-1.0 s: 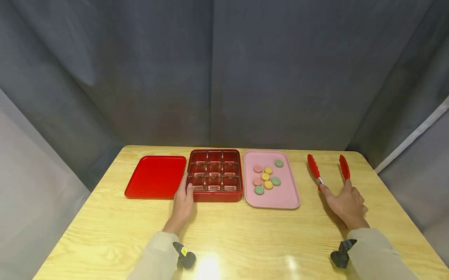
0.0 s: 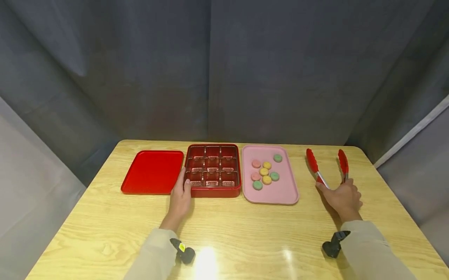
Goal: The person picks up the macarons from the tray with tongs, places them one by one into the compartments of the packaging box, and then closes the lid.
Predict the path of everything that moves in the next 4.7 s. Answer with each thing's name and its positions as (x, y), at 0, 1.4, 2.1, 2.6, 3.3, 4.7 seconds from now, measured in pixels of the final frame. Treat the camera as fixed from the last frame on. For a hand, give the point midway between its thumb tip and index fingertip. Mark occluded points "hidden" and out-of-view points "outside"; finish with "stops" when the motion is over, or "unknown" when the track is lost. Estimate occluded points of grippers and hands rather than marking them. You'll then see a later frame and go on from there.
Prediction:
red tongs: (332, 176) (337, 185) (331, 189) (326, 188) (303, 186) (300, 186)
right hand: (335, 182) (342, 191) (337, 195) (332, 191) (313, 191) (309, 190)

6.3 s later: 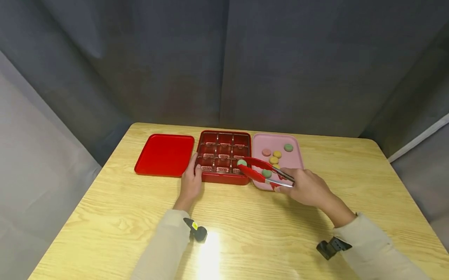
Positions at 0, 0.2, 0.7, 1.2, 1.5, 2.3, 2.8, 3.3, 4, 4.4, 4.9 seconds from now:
red tongs: (271, 175) (272, 175) (275, 174) (289, 176) (292, 181) (294, 185) (294, 186) (294, 185) (290, 173) (282, 170) (266, 172)
green macaron: (267, 173) (267, 173) (267, 173) (267, 173) (267, 173) (267, 173) (266, 172) (266, 170) (262, 158) (253, 156) (238, 158)
right hand: (284, 179) (284, 179) (287, 179) (301, 181) (303, 185) (305, 189) (305, 190) (305, 188) (303, 177) (294, 175) (279, 176)

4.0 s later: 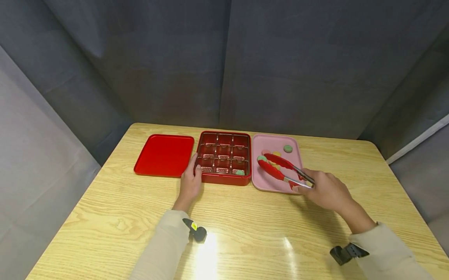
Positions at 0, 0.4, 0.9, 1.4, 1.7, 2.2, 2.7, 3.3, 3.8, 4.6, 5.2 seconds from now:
red tongs: (290, 173) (281, 171) (266, 172) (253, 175) (254, 175) (256, 173) (269, 167) (288, 161) (302, 163) (309, 163) (308, 161)
green macaron: (262, 159) (253, 156) (238, 159) (225, 162) (225, 165) (224, 170) stops
right hand: (303, 178) (294, 176) (279, 176) (266, 178) (266, 178) (269, 176) (280, 173) (300, 168) (311, 170) (316, 171) (315, 171)

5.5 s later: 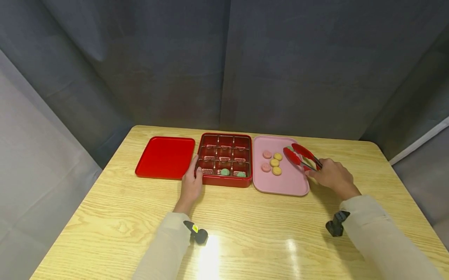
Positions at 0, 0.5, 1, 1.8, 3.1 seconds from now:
red tongs: (308, 161) (308, 160) (307, 160) (298, 156) (249, 163)
green macaron: (289, 149) (289, 147) (288, 146) (278, 142) (226, 154)
right hand: (315, 171) (315, 168) (315, 168) (307, 161) (262, 170)

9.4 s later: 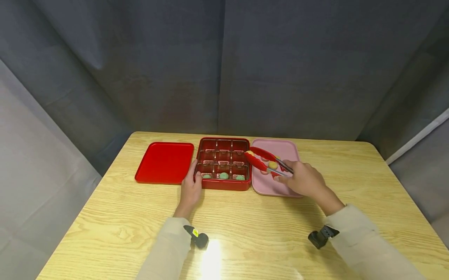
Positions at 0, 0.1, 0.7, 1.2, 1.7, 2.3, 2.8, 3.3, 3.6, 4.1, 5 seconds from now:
red tongs: (273, 165) (272, 165) (268, 168) (273, 167) (285, 169) (294, 172) (295, 176) (295, 176) (295, 175) (292, 170) (280, 163)
yellow macaron: (250, 153) (249, 153) (239, 163) stops
yellow macaron: (273, 165) (273, 165) (273, 165) (273, 165) (273, 165) (273, 165) (273, 165) (273, 163) (273, 162) (270, 157) (258, 150)
right hand: (284, 170) (282, 170) (279, 171) (285, 171) (295, 173) (303, 179) (305, 181) (304, 182) (305, 181) (302, 177) (291, 169)

